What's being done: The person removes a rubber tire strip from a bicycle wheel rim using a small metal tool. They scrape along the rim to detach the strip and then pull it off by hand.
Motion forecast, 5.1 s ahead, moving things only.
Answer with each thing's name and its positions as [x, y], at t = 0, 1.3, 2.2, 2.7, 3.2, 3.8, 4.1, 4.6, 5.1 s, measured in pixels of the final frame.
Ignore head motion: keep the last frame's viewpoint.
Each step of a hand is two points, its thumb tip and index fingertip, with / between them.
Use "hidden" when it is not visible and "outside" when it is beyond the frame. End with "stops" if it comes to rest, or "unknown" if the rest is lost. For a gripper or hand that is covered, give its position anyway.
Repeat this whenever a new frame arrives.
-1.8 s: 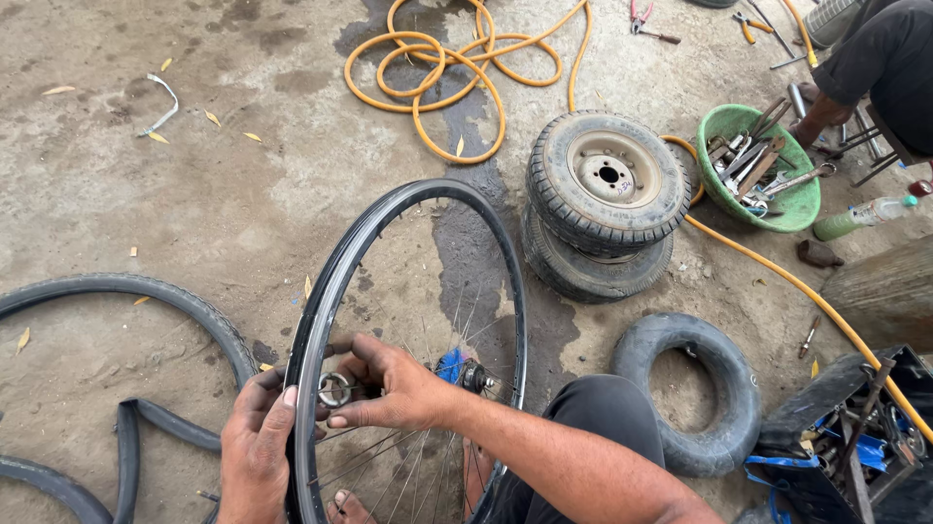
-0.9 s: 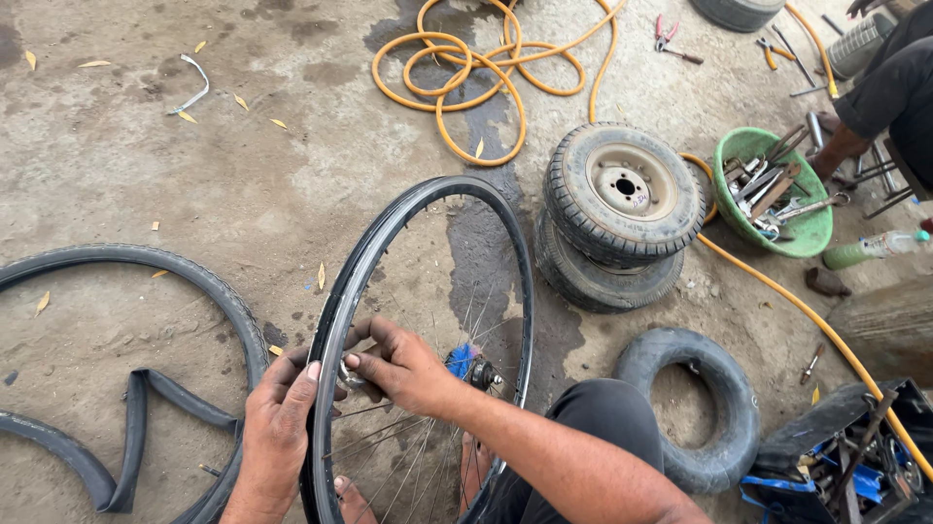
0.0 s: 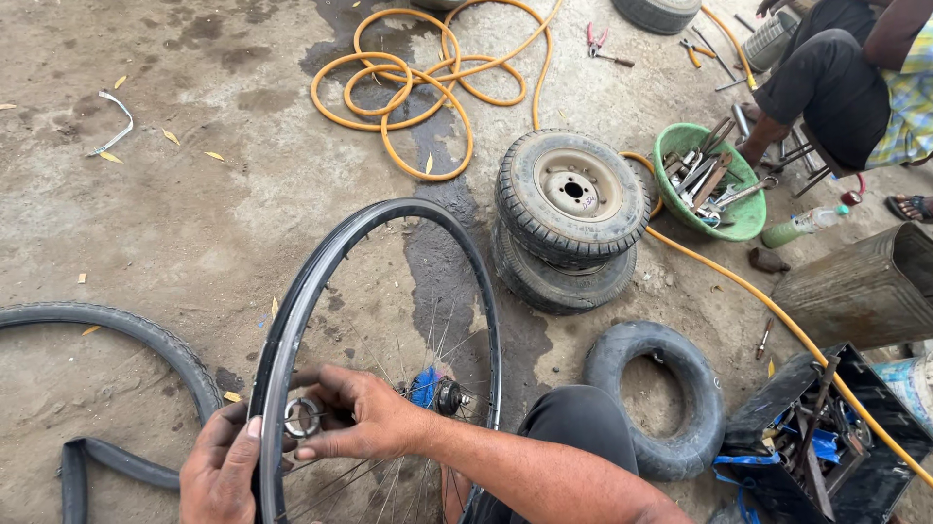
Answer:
right hand: [311, 447]/[296, 389] [305, 448]/[296, 386] [301, 394]/[304, 391] [309, 401]/[302, 398] [315, 433]/[297, 415] [316, 438]/[301, 394] [312, 398]/[314, 396] [303, 412]/[289, 416] [316, 416]/[307, 417]

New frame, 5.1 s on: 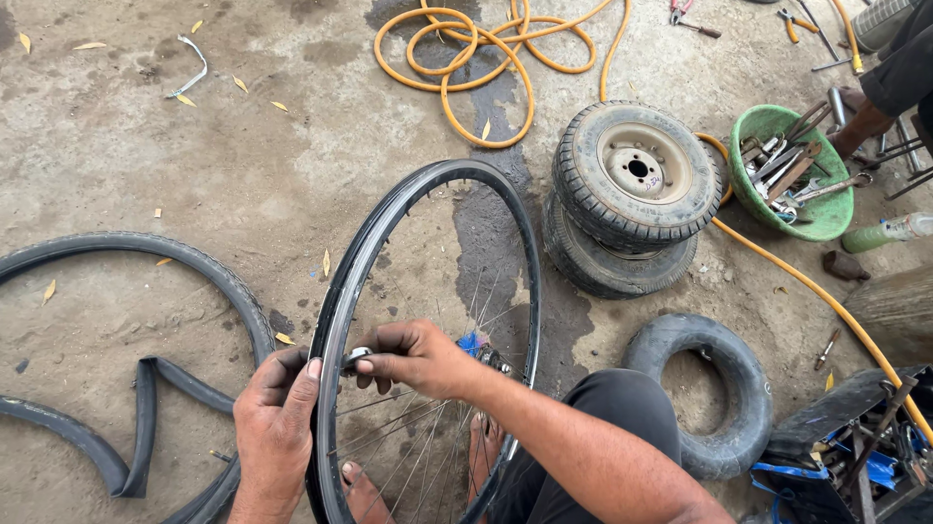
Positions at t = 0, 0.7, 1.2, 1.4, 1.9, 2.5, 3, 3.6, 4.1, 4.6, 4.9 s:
black spoked bicycle wheel: [427, 352] [402, 330] [393, 328] [389, 310] [393, 318] [400, 316] [402, 316] [411, 308] [416, 320] [428, 344] [431, 351]
small round metal spoke wrench: [357, 358] [375, 353] [484, 219] [374, 352] [346, 368] [354, 369] [358, 368] [374, 375] [370, 362] [355, 378] [360, 379]
left hand: [313, 366]/[319, 358] [299, 360]/[314, 362] [296, 361]/[328, 386] [293, 360]/[324, 355] [302, 366]/[317, 349] [311, 369]/[326, 351] [314, 370]/[330, 359] [330, 375]/[341, 350] [327, 364]/[344, 359] [316, 379]/[328, 367] [320, 379]/[326, 374]
right hand: [362, 368]/[353, 367] [378, 367]/[377, 358] [469, 236]/[473, 233] [380, 358]/[381, 347] [361, 385]/[347, 361] [366, 377]/[348, 361] [368, 376]/[352, 362] [367, 357]/[352, 359] [373, 368]/[358, 342] [359, 391]/[354, 359] [366, 376]/[352, 369]

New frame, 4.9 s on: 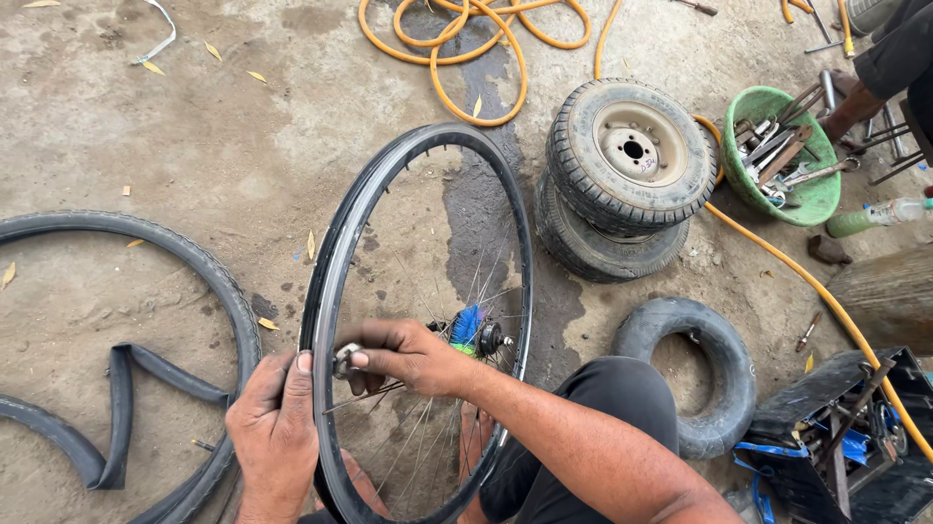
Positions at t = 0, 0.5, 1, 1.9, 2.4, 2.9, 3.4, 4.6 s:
black spoked bicycle wheel: [420, 332] [420, 332] [420, 335] [397, 309] [407, 307] [416, 333] stops
right hand: [354, 357]/[338, 349] [349, 373]/[328, 352] [359, 371]/[344, 363] [353, 345]/[337, 344] [361, 335]/[355, 339] [354, 347]/[343, 332] [340, 369]/[316, 364] [342, 339]/[327, 351]

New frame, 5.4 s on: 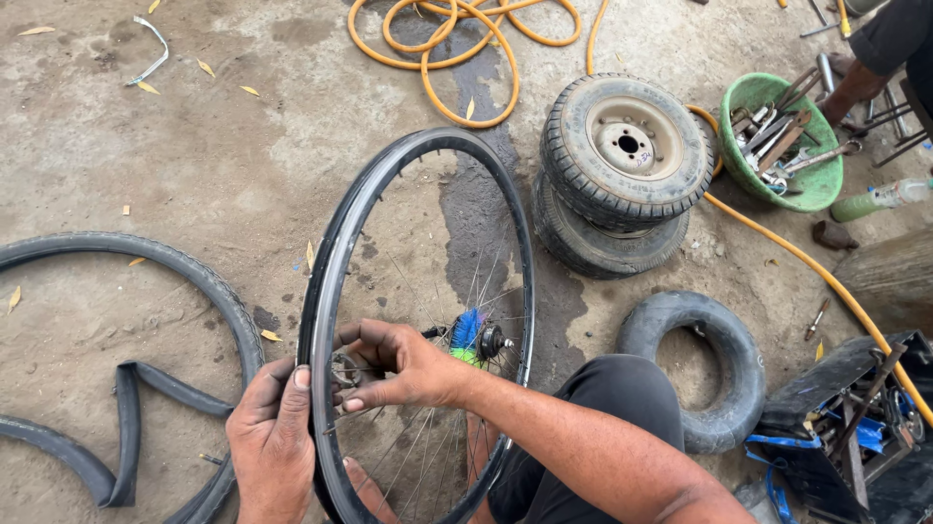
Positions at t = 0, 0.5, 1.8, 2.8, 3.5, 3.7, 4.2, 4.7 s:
black spoked bicycle wheel: [418, 335] [420, 338] [402, 312] [403, 310] [408, 322] [409, 325] [410, 330] [416, 330]
small round metal spoke wrench: [345, 378] [347, 370] [360, 362] stops
left hand: [301, 376]/[313, 363] [306, 374]/[316, 364] [310, 366]/[323, 358] [316, 365]/[321, 361] stops
right hand: [353, 404]/[331, 352] [343, 352]/[345, 370] [367, 382]/[345, 334] [361, 361]/[335, 362] [361, 388]/[334, 351] [365, 346]/[362, 340] [358, 396]/[342, 347] [366, 355]/[352, 366]

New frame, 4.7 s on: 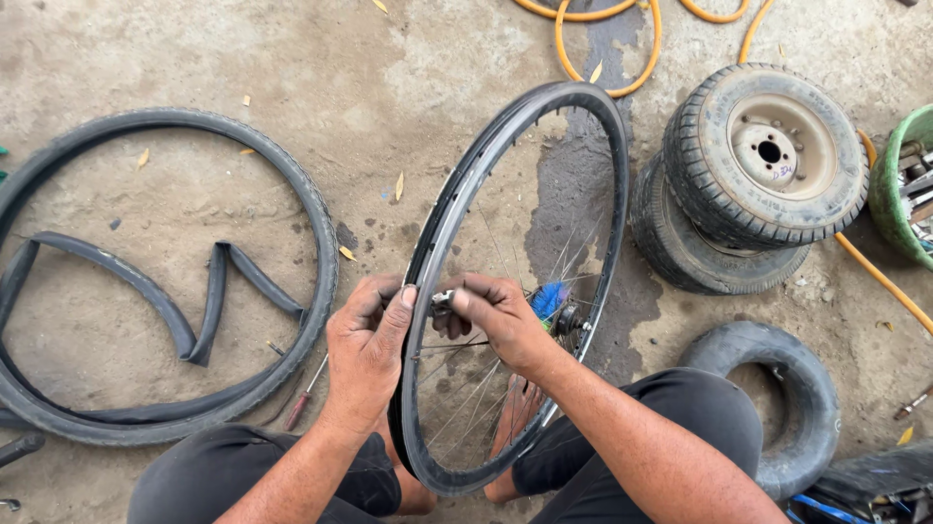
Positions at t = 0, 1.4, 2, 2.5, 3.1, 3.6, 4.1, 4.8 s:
black spoked bicycle wheel: [510, 288] [478, 263] [477, 260] [488, 258] [506, 258] [506, 258] [488, 272] [499, 282]
small round metal spoke wrench: [442, 301] [439, 362] [429, 326] [432, 332] [437, 301] [438, 306] [429, 305] [437, 304]
left hand: [410, 294]/[418, 290] [373, 273]/[396, 288] [377, 276]/[393, 281] [388, 279]/[397, 286] [400, 287]/[413, 272] [401, 291]/[413, 274] [395, 290]/[408, 269] [398, 293]/[405, 282]
right hand: [451, 296]/[433, 301] [454, 381]/[428, 361] [434, 345]/[420, 315] [436, 353]/[423, 326] [434, 317]/[429, 288] [449, 325]/[438, 293] [433, 332]/[430, 282] [442, 292]/[432, 278]

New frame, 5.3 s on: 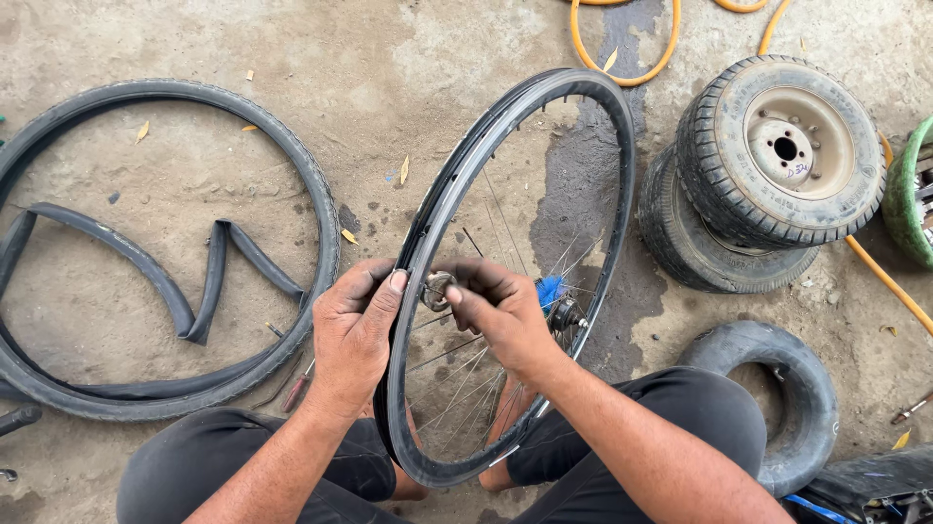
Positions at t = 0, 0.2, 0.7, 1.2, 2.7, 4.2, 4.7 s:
left hand: [401, 280]/[411, 271] [403, 278]/[412, 267] [400, 275]/[412, 270] [391, 274]/[400, 265] [383, 272]/[404, 273] [390, 282]/[406, 279] [389, 279]/[404, 280]
right hand: [444, 295]/[436, 270] [437, 329]/[441, 266] [451, 292]/[448, 278] [440, 294]/[456, 273] [430, 322]/[446, 282] [440, 304]/[427, 284] [423, 337]/[431, 284]

